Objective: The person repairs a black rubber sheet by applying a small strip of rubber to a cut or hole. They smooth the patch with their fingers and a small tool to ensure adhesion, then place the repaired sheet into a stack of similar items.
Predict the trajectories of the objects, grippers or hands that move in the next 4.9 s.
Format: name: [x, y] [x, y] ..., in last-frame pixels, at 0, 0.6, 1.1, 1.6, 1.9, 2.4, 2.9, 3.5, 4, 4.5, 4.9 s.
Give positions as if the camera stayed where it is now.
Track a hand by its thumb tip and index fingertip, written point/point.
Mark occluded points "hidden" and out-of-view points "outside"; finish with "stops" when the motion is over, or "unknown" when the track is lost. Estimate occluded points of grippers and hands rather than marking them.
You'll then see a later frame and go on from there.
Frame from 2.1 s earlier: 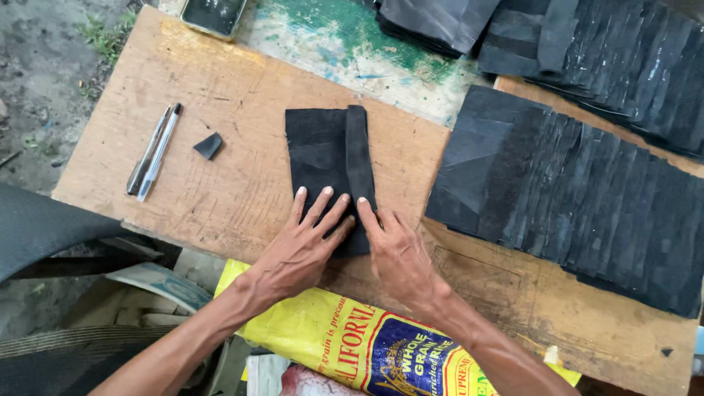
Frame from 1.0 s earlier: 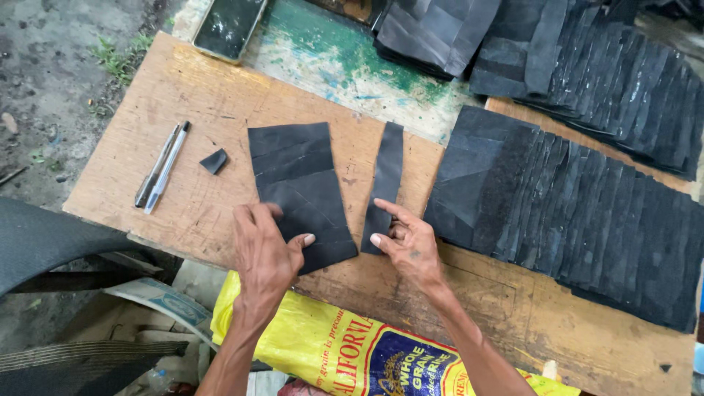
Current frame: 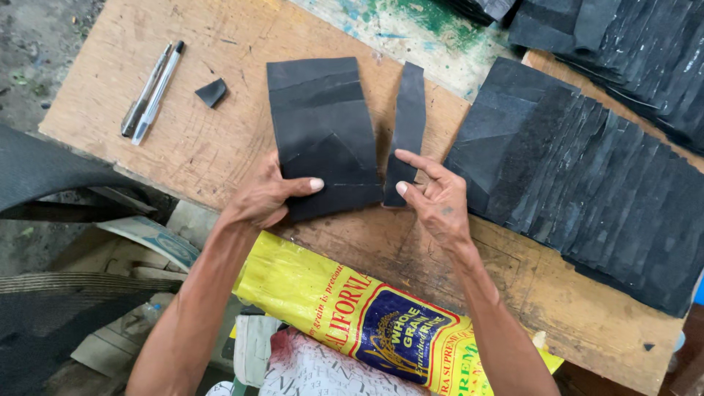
wide black rubber sheet: [323, 139] [332, 137] [334, 138] [333, 139] [333, 138] [331, 139] [334, 139] [335, 139] [318, 126] [330, 124] [334, 124]
left hand: [320, 187]/[323, 149] [324, 187]/[330, 151] [324, 187]/[329, 154] [325, 187]/[330, 153] [325, 187]/[329, 153] [325, 187]/[329, 154] [324, 188]/[330, 155] [325, 186]/[329, 152] [294, 210]/[296, 176] [353, 199]/[348, 180] [360, 200]/[353, 181]
right hand: [400, 188]/[400, 154] [398, 185]/[397, 154] [398, 190]/[397, 157] [398, 191]/[397, 157] [395, 193]/[398, 157] [392, 198]/[400, 158] [392, 199]/[398, 158] [400, 196]/[400, 159] [397, 191]/[405, 152] [388, 196]/[395, 150] [389, 197]/[396, 151]

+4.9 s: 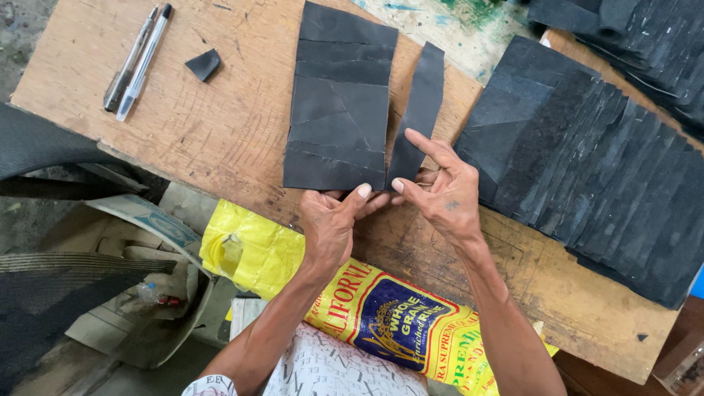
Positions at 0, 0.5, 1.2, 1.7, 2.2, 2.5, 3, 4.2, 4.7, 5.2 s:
wide black rubber sheet: [340, 101] [343, 101] [343, 106] [345, 110] [348, 112] [348, 114] [349, 115] [358, 136] [355, 138] [354, 140]
narrow black rubber strip: [419, 117] [421, 117] [415, 120] [414, 126] [417, 129] [421, 132] [421, 135] [432, 146] [424, 150] [424, 151]
left hand: [366, 186]/[359, 165] [372, 184]/[363, 167] [370, 174]/[364, 163] [375, 172]/[348, 145] [377, 174]/[355, 152] [378, 172]/[360, 154] [377, 174]/[353, 150] [352, 173]/[359, 126] [346, 177]/[353, 132] [346, 177]/[352, 134]
right hand: [397, 183]/[407, 134] [396, 185]/[407, 134] [391, 183]/[403, 142] [392, 182]/[400, 146] [392, 180]/[401, 142] [391, 175]/[403, 145] [391, 175]/[404, 146] [401, 183]/[418, 144] stops

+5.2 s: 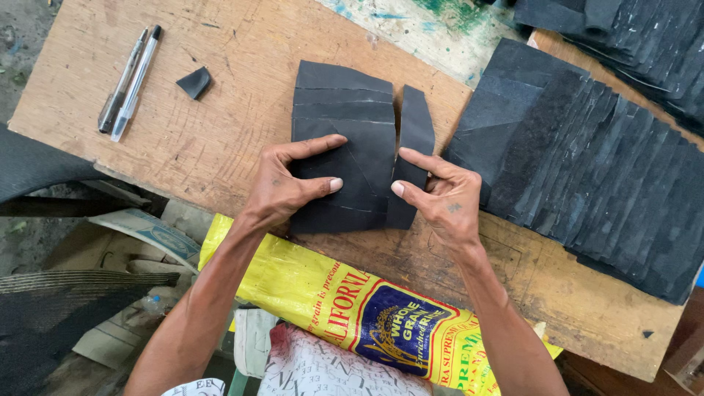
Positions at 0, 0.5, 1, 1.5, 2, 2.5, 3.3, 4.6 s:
wide black rubber sheet: [343, 148] [344, 148] [346, 156] [337, 162] [334, 159] [332, 157] hidden [336, 158]
narrow black rubber strip: [414, 155] [412, 155] [401, 162] [399, 162] [394, 152] [395, 150] [396, 151] [399, 141]
left hand: [338, 185]/[341, 142] [337, 186]/[342, 143] [343, 198]/[348, 156] [370, 183]/[375, 152] [367, 187]/[362, 135] [363, 170]/[361, 145] unknown
right hand: [395, 187]/[404, 152] [394, 190]/[404, 154] [384, 185]/[391, 160] [383, 187]/[389, 149] [396, 158]/[397, 118] [392, 158]/[396, 126] [393, 157]/[402, 126] [390, 151]/[402, 111]

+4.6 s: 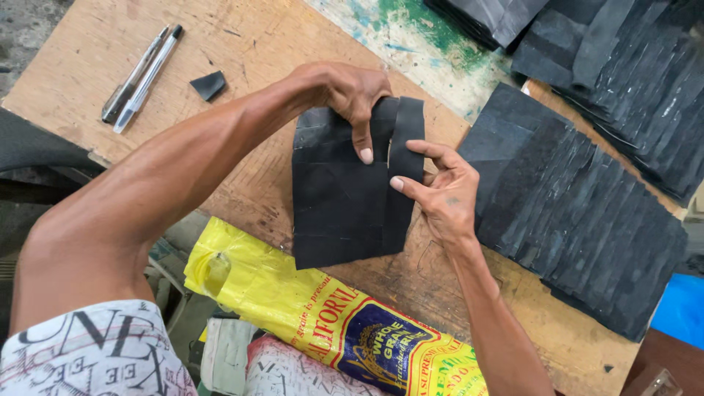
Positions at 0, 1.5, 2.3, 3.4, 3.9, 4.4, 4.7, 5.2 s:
wide black rubber sheet: [341, 181] [343, 199] [341, 203] [339, 204] [342, 204] [344, 207] stops
narrow black rubber strip: [405, 173] [406, 183] [405, 189] [403, 189] [406, 186] stops
left hand: [361, 162]/[377, 140] [370, 174]/[388, 153] [372, 182]/[392, 154] [367, 191]/[386, 167] [371, 185]/[394, 162] [373, 184]/[393, 159] stops
right hand: [396, 182]/[411, 145] [400, 182]/[406, 154] [397, 183]/[407, 153] [396, 183]/[410, 148] [394, 186]/[415, 135] [396, 181]/[417, 129] [394, 184]/[420, 128] [395, 182]/[432, 124]

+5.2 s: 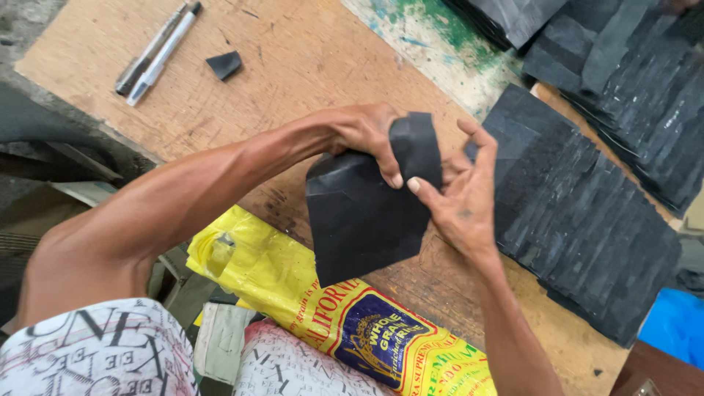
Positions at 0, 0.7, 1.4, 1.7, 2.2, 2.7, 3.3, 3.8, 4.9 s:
narrow black rubber strip: [420, 183] [428, 189] [431, 188] [429, 189] [430, 188] [429, 190] [430, 193] [430, 194] [430, 201]
left hand: [390, 182]/[405, 161] [398, 178]/[417, 148] [402, 166]/[426, 131] [402, 167]/[424, 133] [404, 157]/[426, 124] [406, 158]/[422, 124] [405, 151]/[421, 119] [408, 152]/[420, 118] [412, 138]/[419, 108]
right hand: [409, 181]/[450, 127] [423, 179]/[433, 149] [425, 173]/[435, 145] [423, 174]/[432, 143] [427, 165]/[442, 133] [424, 162]/[436, 131] [424, 161]/[440, 134] [425, 161]/[436, 135] [435, 144]/[449, 120]

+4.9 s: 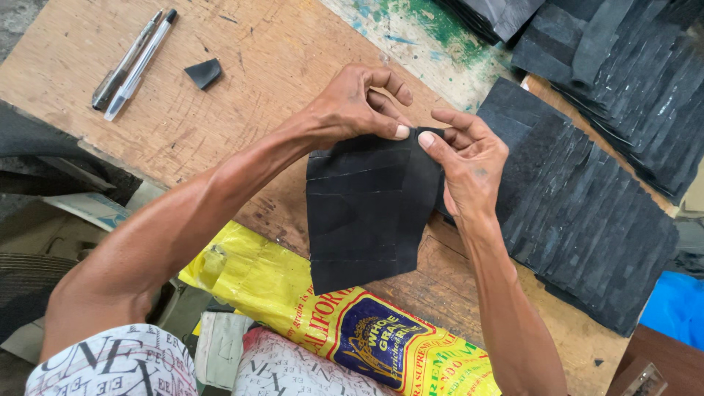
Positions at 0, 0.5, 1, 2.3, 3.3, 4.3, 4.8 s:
wide black rubber sheet: [356, 209] [356, 211] [340, 193] [338, 180] [352, 193] [400, 187] [400, 187]
narrow black rubber strip: [421, 196] [418, 198] [397, 181] [395, 179] [412, 171] [419, 143] [419, 143]
small black smoothing tool: [202, 73] [202, 73] [202, 73] [202, 73] [218, 72] [350, 149] [349, 152]
left hand: [400, 134]/[405, 102] [401, 135]/[399, 111] [382, 108]/[382, 80] [361, 229]/[364, 177] [229, 80]/[206, 67] [341, 150]/[325, 160] [348, 143]/[334, 152]
right hand: [423, 138]/[437, 113] [419, 138]/[443, 113] [392, 137]/[402, 120] [389, 226]/[431, 164] [397, 174]/[396, 117] [357, 168]/[361, 164] [355, 176]/[359, 169]

